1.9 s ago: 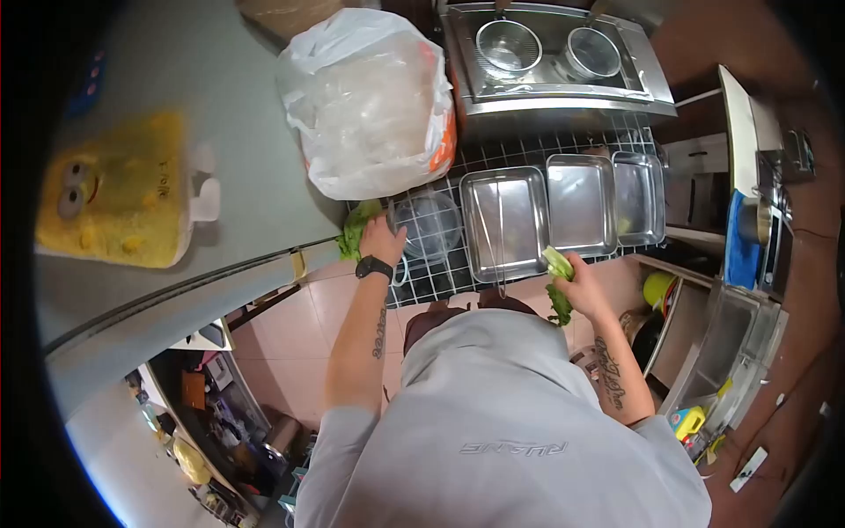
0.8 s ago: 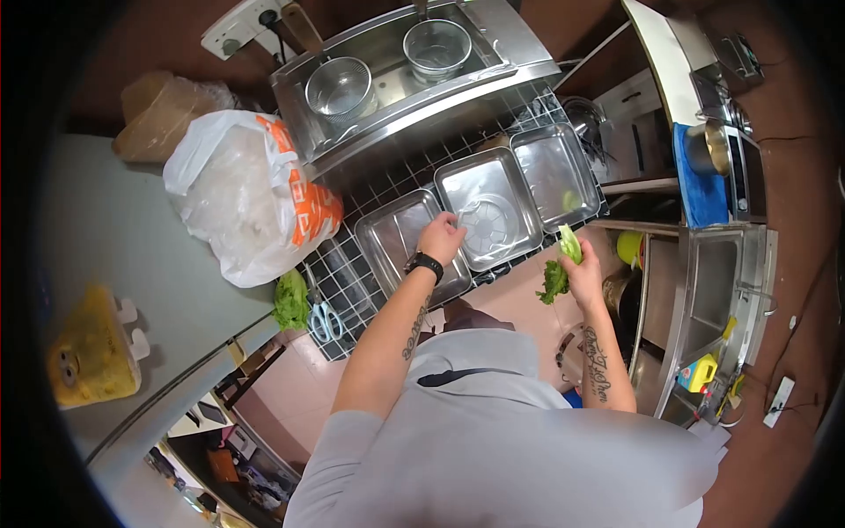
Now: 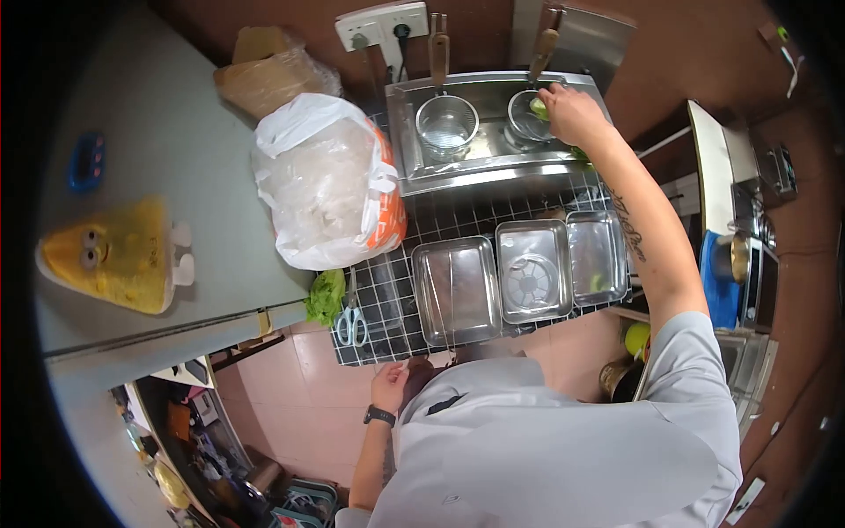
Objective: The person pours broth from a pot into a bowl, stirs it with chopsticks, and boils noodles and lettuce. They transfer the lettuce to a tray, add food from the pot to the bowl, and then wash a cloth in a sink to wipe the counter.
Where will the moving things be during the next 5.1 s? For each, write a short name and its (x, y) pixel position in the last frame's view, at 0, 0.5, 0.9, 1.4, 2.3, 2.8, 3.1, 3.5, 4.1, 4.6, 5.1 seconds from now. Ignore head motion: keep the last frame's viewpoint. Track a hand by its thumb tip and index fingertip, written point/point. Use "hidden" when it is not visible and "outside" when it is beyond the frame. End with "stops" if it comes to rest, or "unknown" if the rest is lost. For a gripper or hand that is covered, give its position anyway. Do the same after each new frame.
black plastic bowl: hidden hidden (149, 446) (149, 446) (149, 446) (149, 446) (149, 446) (149, 446) (149, 446) (139, 437) (117, 409)
left hand: (406, 371)/(403, 365) (371, 409)/(368, 407) (341, 460)/(344, 456) (283, 471)/(288, 470) (173, 444)/(176, 443) (126, 406)/(125, 405) (125, 402)/(124, 401) (136, 420)/(137, 421) (154, 453)/(155, 453) (144, 446)/(145, 446) (120, 419)/(121, 420)
right hand: (555, 116)/(547, 102) (396, 368)/(393, 361) (284, 394)/(287, 388) (215, 429)/(214, 421) (140, 413)/(139, 410) (114, 385)/(112, 381) (109, 384)/(106, 380) (98, 379)/(98, 378) (97, 387)/(98, 388) (99, 380)/(98, 380) (95, 371)/(96, 370)

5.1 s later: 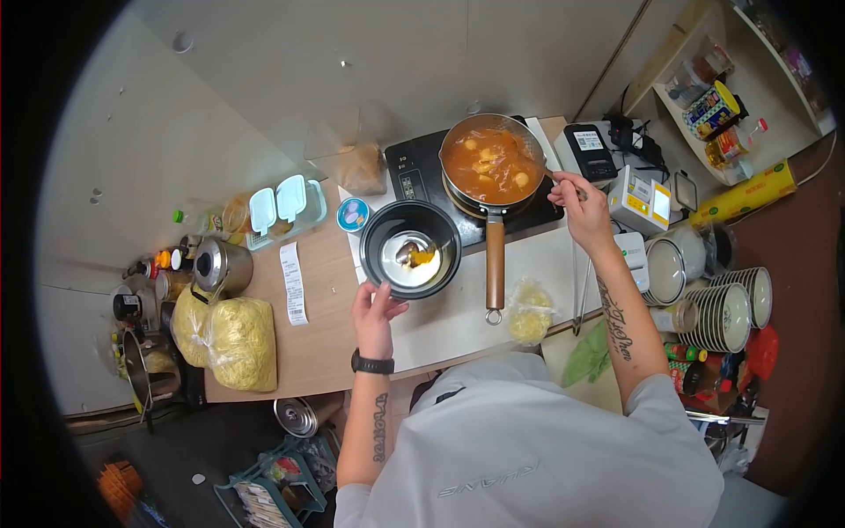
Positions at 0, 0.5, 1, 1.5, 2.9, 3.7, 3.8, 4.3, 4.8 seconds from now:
metal ladle: (543, 168) (544, 165) (543, 164) (541, 170) (507, 214) (538, 171) (533, 173) (496, 208) (537, 172)
black plastic bowl: (411, 249) (426, 228) stops
left hand: (384, 284)/(383, 290) (401, 257)/(399, 266) stops
right hand: (564, 182)/(556, 177) (570, 184)/(561, 178) (570, 185)/(561, 178) (586, 169)/(571, 173) (547, 253)/(534, 245) (587, 169)/(573, 175) (588, 170)/(574, 177) (548, 230)/(536, 228) (561, 205)/(557, 197)

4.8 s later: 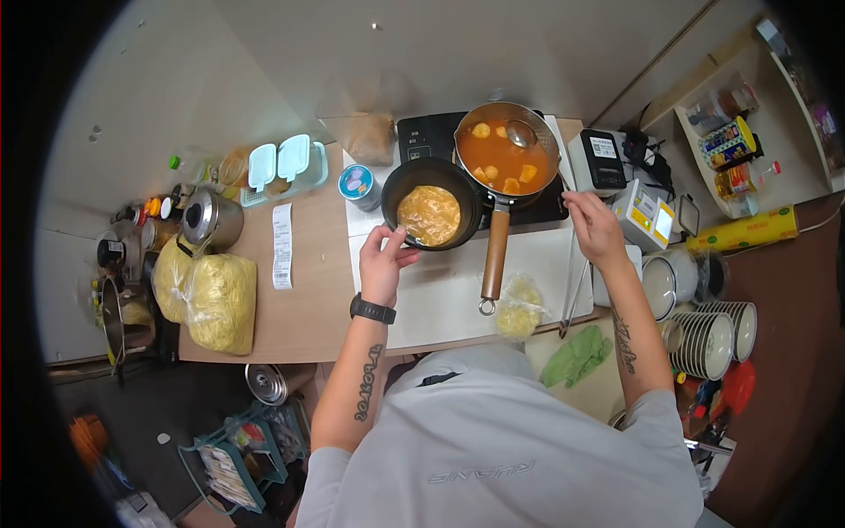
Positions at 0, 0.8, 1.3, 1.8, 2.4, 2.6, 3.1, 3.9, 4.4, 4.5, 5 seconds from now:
metal ladle: (552, 169) (536, 183) (511, 205) (552, 172) (516, 196) (507, 202) (558, 167) (530, 194) (507, 202) (538, 172) (540, 189)
black plastic bowl: (432, 205) (430, 204) (430, 203) (431, 203) (429, 204) (428, 204) (432, 204) (433, 206) (431, 206) (429, 209) (373, 254)
left hand: (401, 227)/(398, 238) (400, 227)/(398, 237) (400, 227)/(398, 236) (399, 225)/(398, 235) (400, 226)/(397, 236) (400, 226)/(397, 236) (402, 229)/(400, 239) (402, 229)/(399, 240) (400, 230)/(397, 239) (400, 235)/(397, 245) (345, 292)/(341, 293)
right hand: (573, 205)/(570, 196) (601, 192)/(583, 194) (558, 248)/(547, 240) (592, 188)/(578, 187) (578, 212)/(563, 212) (559, 232)/(545, 226) (581, 203)/(575, 194) (593, 204)/(575, 207) (563, 259)/(551, 251) (577, 234)/(567, 224) (583, 238)/(588, 222)

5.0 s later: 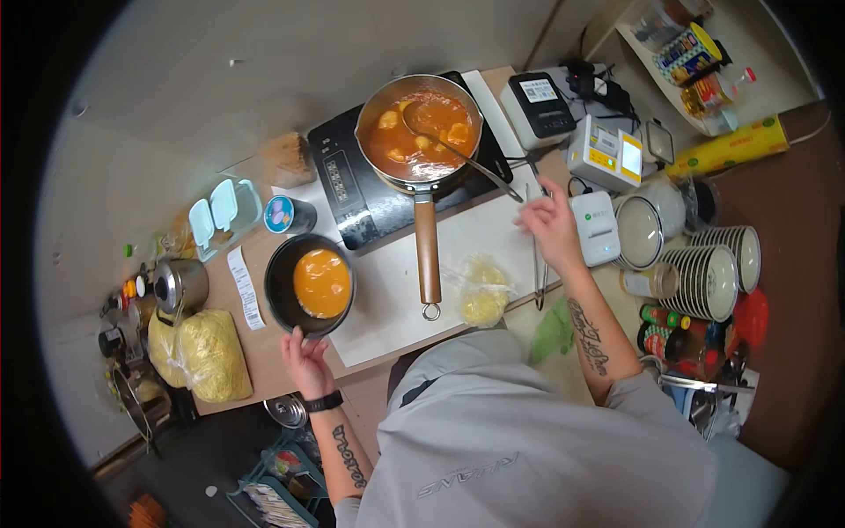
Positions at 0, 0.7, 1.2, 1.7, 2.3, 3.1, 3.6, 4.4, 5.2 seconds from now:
black plastic bowl: (310, 284) (279, 345) stops
pair of metal chopsticks: (539, 255) (516, 323) (275, 368) (276, 374) (274, 382) (273, 378) (275, 373) (277, 378) (271, 370)
left hand: (294, 330)/(293, 331) (275, 373)/(276, 379) (274, 374)/(270, 365) (273, 375)/(266, 360) stops
right hand: (524, 207)/(530, 185) (511, 349)/(523, 324) (305, 370)/(308, 358) (300, 367)/(303, 356) (300, 381)/(304, 373) (301, 378)/(308, 372) (299, 372)/(305, 363) (301, 375)/(306, 366) (298, 368)/(304, 361)

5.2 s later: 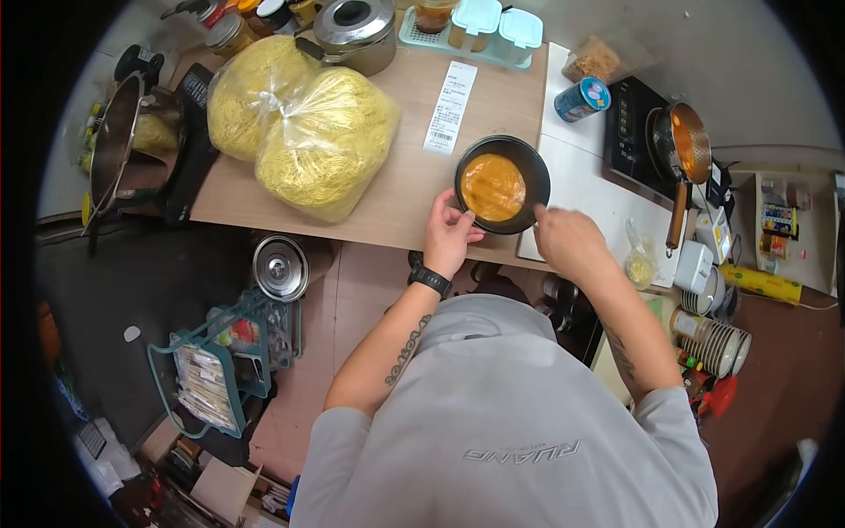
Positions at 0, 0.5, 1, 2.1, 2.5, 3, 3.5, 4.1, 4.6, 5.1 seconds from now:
pair of metal chopsticks: (512, 206) (518, 209) (525, 219) (530, 192) (529, 190) (541, 209) (527, 208) (526, 209) (532, 192) (542, 215)
right hand: (552, 225)/(552, 223) (562, 228)/(562, 230) (560, 239)/(559, 237) (563, 216)/(565, 220) (564, 216)/(565, 218) (577, 225)/(580, 228) (562, 230)/(563, 229) (561, 228)/(563, 227) (563, 214)/(563, 213) (574, 230)/(578, 228)

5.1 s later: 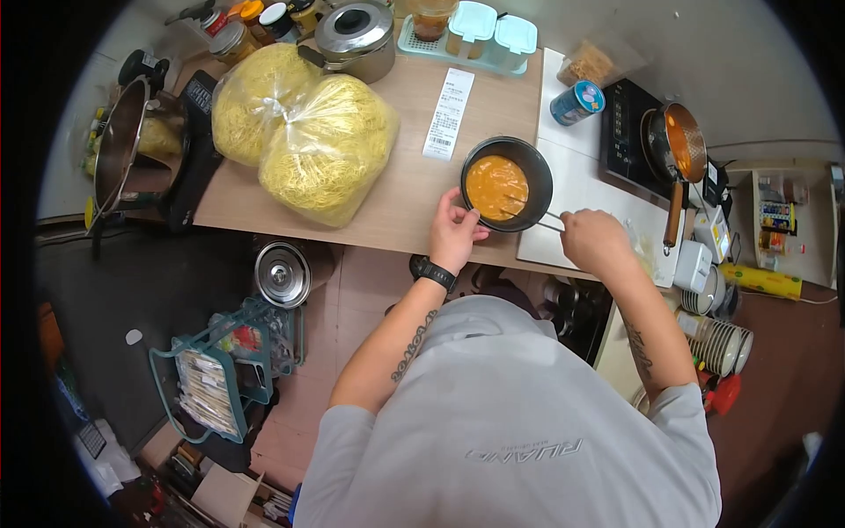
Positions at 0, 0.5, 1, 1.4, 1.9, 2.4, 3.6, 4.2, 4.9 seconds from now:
black plastic bowl: (507, 183) (507, 184) (506, 184) (507, 184) (509, 181) (515, 166) (515, 166) hidden hidden
pair of metal chopsticks: (539, 215) (527, 191) (527, 213) (541, 201) (554, 210) (563, 208) (608, 225) hidden hidden
small plastic bag of noodles: (644, 255) (644, 255) (644, 255) (644, 255) (644, 255) (644, 255) (663, 294) (525, 518) outside
left hand: (474, 210)/(461, 190) (477, 211)/(462, 191) (477, 210)/(462, 189) (476, 210)/(461, 190) (479, 208)/(465, 187) (485, 187)/(469, 169) (622, 310)/(624, 303) (533, 504)/(536, 505) outside
right hand: (571, 230)/(575, 228) (559, 220)/(560, 220) (564, 232)/(566, 235) (569, 224)/(569, 223) (581, 248)/(588, 237) (580, 250)/(589, 230) (664, 316)/(666, 317) (516, 518)/(516, 516) outside

